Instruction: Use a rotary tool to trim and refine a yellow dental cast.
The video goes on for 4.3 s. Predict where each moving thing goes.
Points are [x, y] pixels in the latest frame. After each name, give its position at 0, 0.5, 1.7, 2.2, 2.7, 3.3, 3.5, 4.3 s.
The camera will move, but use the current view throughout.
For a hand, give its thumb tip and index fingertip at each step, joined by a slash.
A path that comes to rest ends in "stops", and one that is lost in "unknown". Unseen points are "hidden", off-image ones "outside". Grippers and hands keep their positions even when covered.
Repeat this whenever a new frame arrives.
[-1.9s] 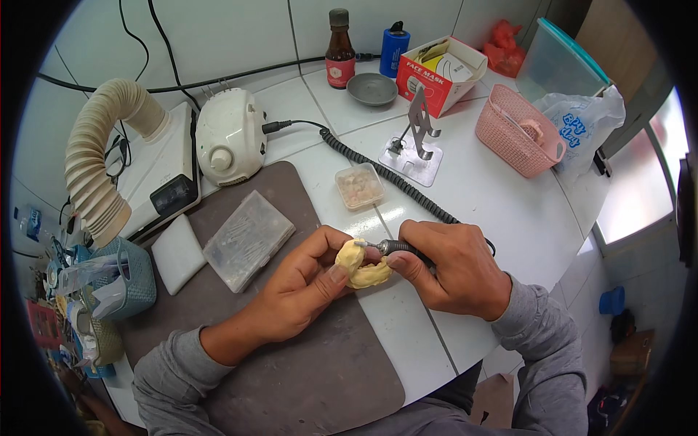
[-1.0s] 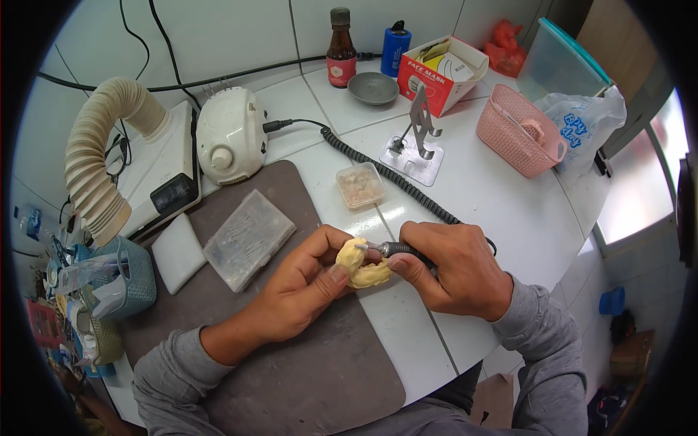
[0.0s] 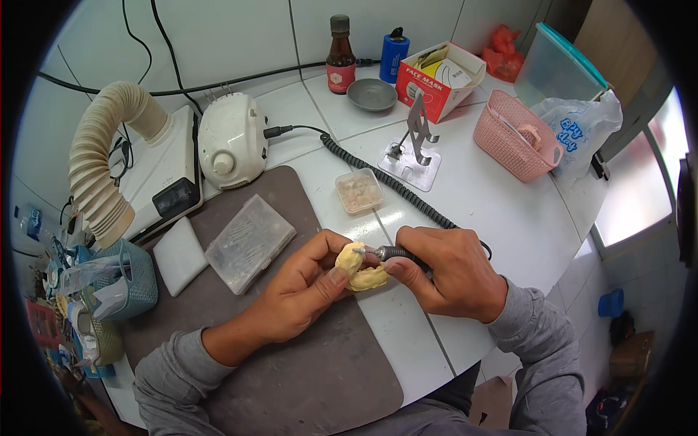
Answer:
yellow dental cast: hidden hidden [358, 271] [345, 270] [332, 264] [338, 259] stops
black rotary handpiece with coiled cord: [398, 255] [400, 250] [406, 241] [419, 220] [416, 228] [413, 241] stops
right hand: [386, 266]/[414, 258] [388, 262]/[413, 254] [393, 251]/[419, 247] [404, 226]/[430, 225] [398, 237]/[422, 231] [394, 253]/[417, 239] stops

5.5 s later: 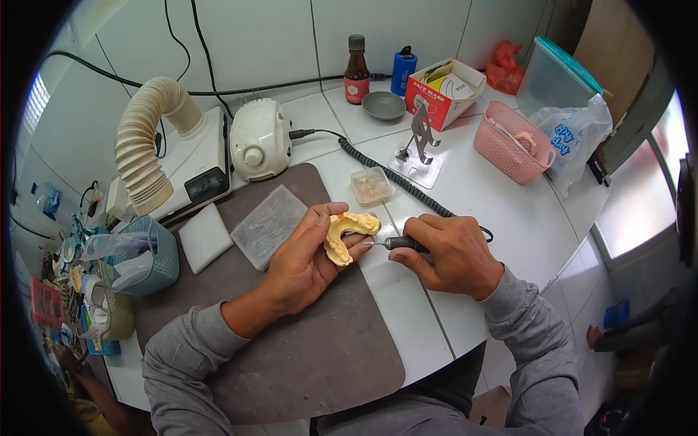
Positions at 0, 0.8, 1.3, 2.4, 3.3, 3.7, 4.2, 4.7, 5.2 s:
yellow dental cast: [345, 230] [347, 230] [352, 237] [354, 242] [355, 244] stops
left hand: [323, 216]/[349, 207] [324, 214]/[358, 206] [356, 246]/[358, 199] [365, 262]/[368, 206] [368, 263]/[372, 209] stops
right hand: [391, 257]/[416, 241] [392, 253]/[420, 241] [397, 243]/[422, 235] [396, 245]/[420, 237] [391, 254]/[412, 243] stops

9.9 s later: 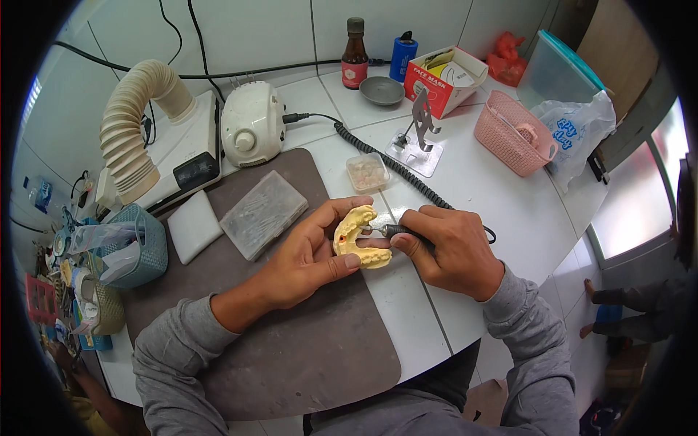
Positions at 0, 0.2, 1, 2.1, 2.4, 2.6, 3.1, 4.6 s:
yellow dental cast: [350, 238] [350, 237] [350, 230] [336, 213] [337, 219] [342, 225] [341, 243] [340, 246]
black rotary handpiece with coiled cord: [404, 232] [401, 237] [406, 231] [401, 192] [396, 202] [405, 205] [403, 214] [400, 226]
left hand: [362, 260]/[369, 201] [362, 261]/[369, 201] [362, 251]/[363, 192] [296, 186]/[350, 202] [297, 190]/[344, 201] [321, 202]/[349, 206] [356, 242]/[364, 227] [354, 250]/[362, 233]
right hand: [397, 240]/[410, 234] [394, 244]/[407, 236] [400, 240]/[416, 232] [388, 206]/[400, 188] [370, 247]/[390, 195] [376, 266]/[408, 205] [384, 235]/[409, 213] [386, 245]/[409, 223]

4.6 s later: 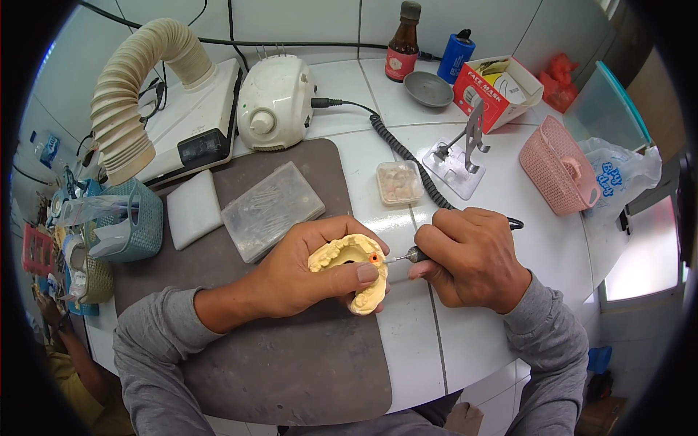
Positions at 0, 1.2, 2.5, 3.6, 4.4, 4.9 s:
yellow dental cast: [353, 264] [351, 239] [352, 242] [352, 250] stops
left hand: [369, 273]/[381, 251] [366, 238]/[370, 225] [363, 241]/[366, 221] [370, 253]/[380, 226] stops

